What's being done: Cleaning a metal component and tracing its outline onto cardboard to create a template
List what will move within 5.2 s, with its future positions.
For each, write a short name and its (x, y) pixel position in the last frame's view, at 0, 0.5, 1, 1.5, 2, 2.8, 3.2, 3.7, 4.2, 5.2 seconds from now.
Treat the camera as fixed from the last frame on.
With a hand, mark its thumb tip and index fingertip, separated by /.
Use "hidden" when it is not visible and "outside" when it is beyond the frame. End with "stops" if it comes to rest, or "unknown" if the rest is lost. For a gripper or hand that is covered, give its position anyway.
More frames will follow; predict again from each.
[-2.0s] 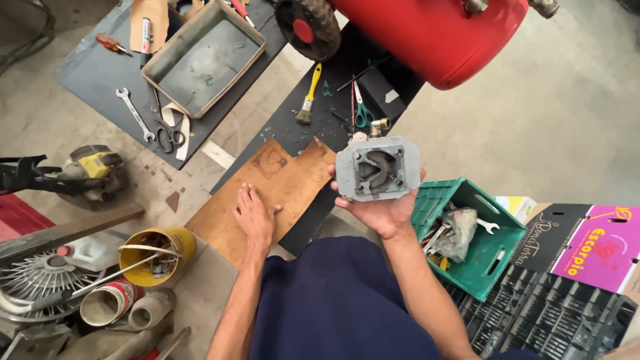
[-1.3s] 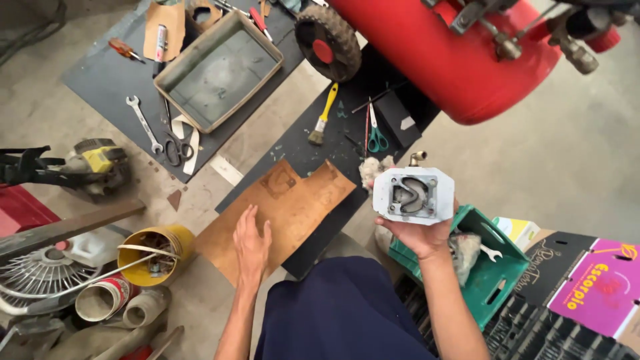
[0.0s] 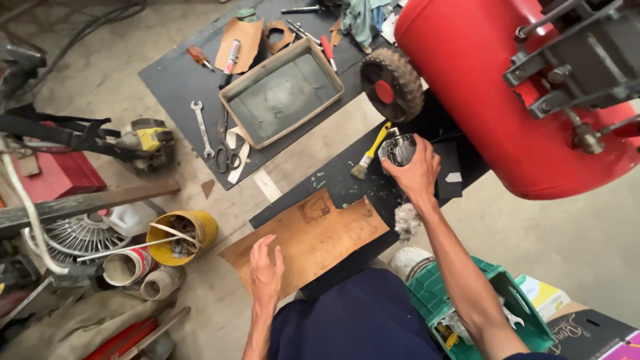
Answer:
gray metal cylinder head: (399, 150) (341, 88) (325, 4) (332, 14) (322, 16) (322, 16) (322, 16) (322, 16) hidden hidden
white marker pen: (233, 56) (233, 56) (233, 56) (233, 56) (233, 56) (215, 42) (271, 88) (341, 290) (463, 268) (344, 232)
black marker cap: (226, 80) (226, 80) (226, 80) (226, 80) (226, 80) (201, 65) (246, 161) (315, 305) (328, 330) (290, 242)
left hand: (276, 250)/(274, 237) (276, 230)/(273, 219) (268, 238)/(264, 228) (263, 251)/(259, 242) (264, 250)/(259, 240) (259, 274)/(251, 266) (262, 260)/(252, 251) (321, 312)/(316, 300) (330, 336)/(330, 326) (318, 243)/(290, 241)
right hand: (384, 161)/(414, 136) (374, 59)/(329, 64) outside (343, 20)/(346, 16) outside (210, 49)/(215, 48) (251, 93)/(267, 87) (331, 290)/(333, 292) (439, 270)/(432, 268) (327, 224)/(337, 221)

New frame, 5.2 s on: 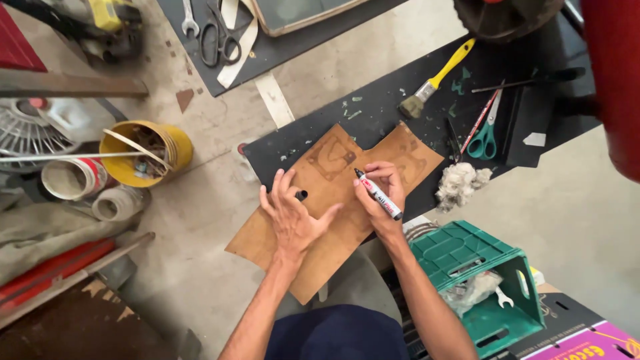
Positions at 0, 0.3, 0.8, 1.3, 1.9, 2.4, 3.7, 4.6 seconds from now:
white marker pen: (379, 195) (371, 198) (360, 203) (354, 207) (354, 205) (352, 207) (389, 183) (396, 199)
black marker cap: (301, 195) (305, 197) (306, 199) (306, 199) (306, 197) (305, 198) (303, 198) (362, 212)
left hand: (341, 202)/(303, 195) (345, 203)/(303, 193) (346, 205)/(303, 192) (345, 205)/(302, 192) (345, 206)/(301, 191) (343, 203)/(301, 191) (338, 203)/(301, 194) (371, 217)/(365, 207)
right hand: (357, 180)/(370, 177) (349, 183)/(365, 185) (335, 188)/(350, 190) (333, 189)/(347, 193) (333, 188)/(346, 192) (330, 190)/(343, 193) (365, 171)/(379, 171) (376, 211)/(378, 200)

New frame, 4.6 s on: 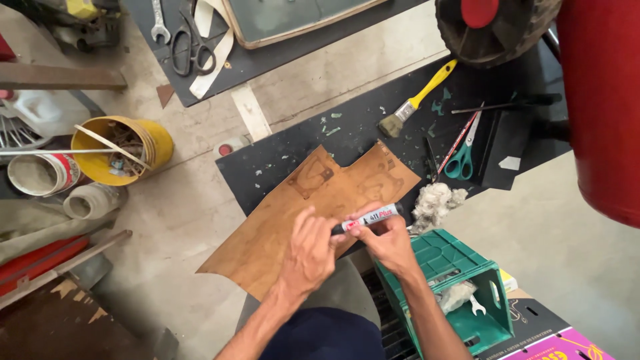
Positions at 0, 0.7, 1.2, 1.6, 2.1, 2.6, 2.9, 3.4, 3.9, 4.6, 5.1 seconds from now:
white marker pen: (371, 217) (404, 200) (364, 191) (358, 192) (358, 193) (357, 195) (357, 196) (365, 193) (327, 171) stops
black marker cap: (337, 229) (301, 224) (291, 202) (292, 203) (292, 202) (291, 203) (290, 203) stops
left hand: (343, 236)/(339, 225) (338, 229)/(305, 219) (336, 216)/(292, 199) (335, 215)/(292, 198) (333, 214)/(292, 197) (333, 214)/(291, 198) (333, 213)/(291, 198) (327, 212)/(285, 197) (324, 209)/(287, 192) stops
right hand: (350, 228)/(353, 217) (380, 193)/(395, 185) (338, 178)/(353, 177) (336, 177)/(350, 178) (336, 176)/(350, 179) (335, 179)/(350, 182) (335, 180)/(349, 183) (338, 174)/(354, 172) (304, 158)/(320, 159) (302, 159)/(318, 160) (307, 156)/(322, 158)

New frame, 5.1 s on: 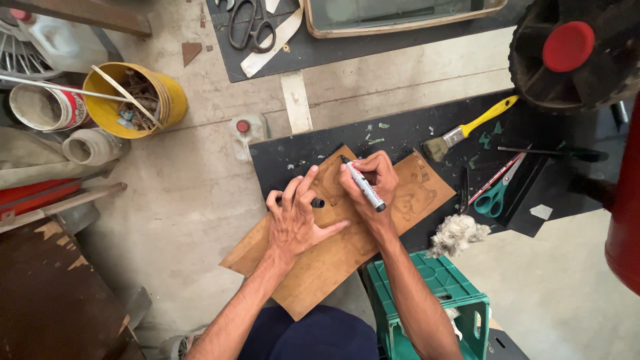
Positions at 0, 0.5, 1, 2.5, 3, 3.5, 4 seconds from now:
white marker pen: (364, 185) (340, 215) (332, 214) (325, 213) (390, 229) (391, 277) (419, 287)
black marker cap: (317, 203) (311, 205) (298, 217) (298, 217) (290, 226) (338, 270) (372, 284)
left hand: (348, 220)/(316, 197) (341, 216)/(313, 199) (329, 228)/(298, 212) (329, 225)/(299, 211) (304, 230)/(296, 218) (338, 268)/(338, 253) (361, 278)/(363, 263)
right hand: (345, 165)/(360, 170) (324, 193)/(341, 197) (318, 193)/(335, 198) (313, 190)/(327, 195) (375, 220)/(384, 206) (369, 266)/(379, 250) (387, 275)/(394, 260)

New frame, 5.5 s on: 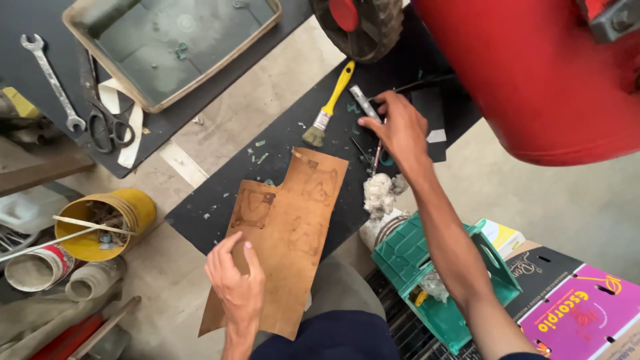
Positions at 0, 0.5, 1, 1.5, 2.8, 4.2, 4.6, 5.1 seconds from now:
red and blue pencil: (378, 155) (382, 129) (394, 122) (414, 156) (309, 221) (301, 237) (298, 240) (306, 225)
left hand: (246, 246)/(241, 237) (285, 258)/(284, 246) (266, 271)/(269, 258) (290, 251)/(234, 234) (295, 246)/(232, 218) stops
right hand: (361, 120)/(378, 109) (375, 151)/(384, 162) (386, 145)/(404, 150) (392, 197)/(397, 180) (274, 206)/(283, 206) (267, 228)/(275, 226) (265, 227)/(274, 226) (276, 206)/(285, 208)

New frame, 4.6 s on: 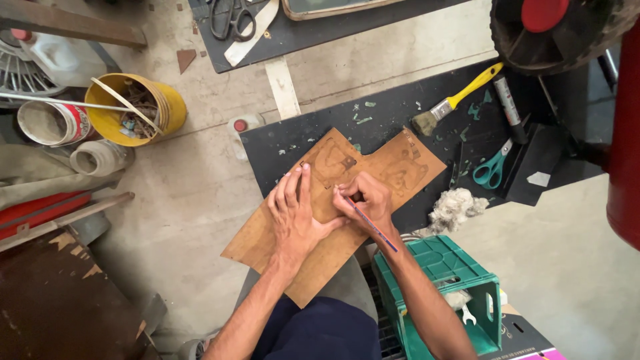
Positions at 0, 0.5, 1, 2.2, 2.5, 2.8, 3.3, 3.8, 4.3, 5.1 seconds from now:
large brown cardboard sheet: (329, 213) (329, 213) (329, 213) (343, 198) (350, 196) (347, 189) (350, 183) stops
red and blue pencil: (367, 220) (379, 210) (374, 217) (429, 227) (409, 187) (383, 232) (375, 249) (359, 241) (351, 241) (353, 241)
left hand: (349, 221)/(310, 167) (350, 221)/(309, 168) (349, 222)/(308, 168) (299, 240)/(307, 241) (323, 261)/(323, 255) (303, 241)/(335, 178) (284, 222)/(264, 194) (287, 223)/(252, 179) (288, 224)/(243, 179) (289, 223)/(243, 178)
right hand: (335, 192)/(345, 195) (353, 176)/(362, 183) (344, 181)/(353, 186) (400, 185)/(400, 191) (385, 167)/(393, 139) (345, 213)/(344, 204) (338, 223)/(347, 225) (325, 213)/(335, 217) (326, 207)/(338, 216) (326, 208)/(337, 217)

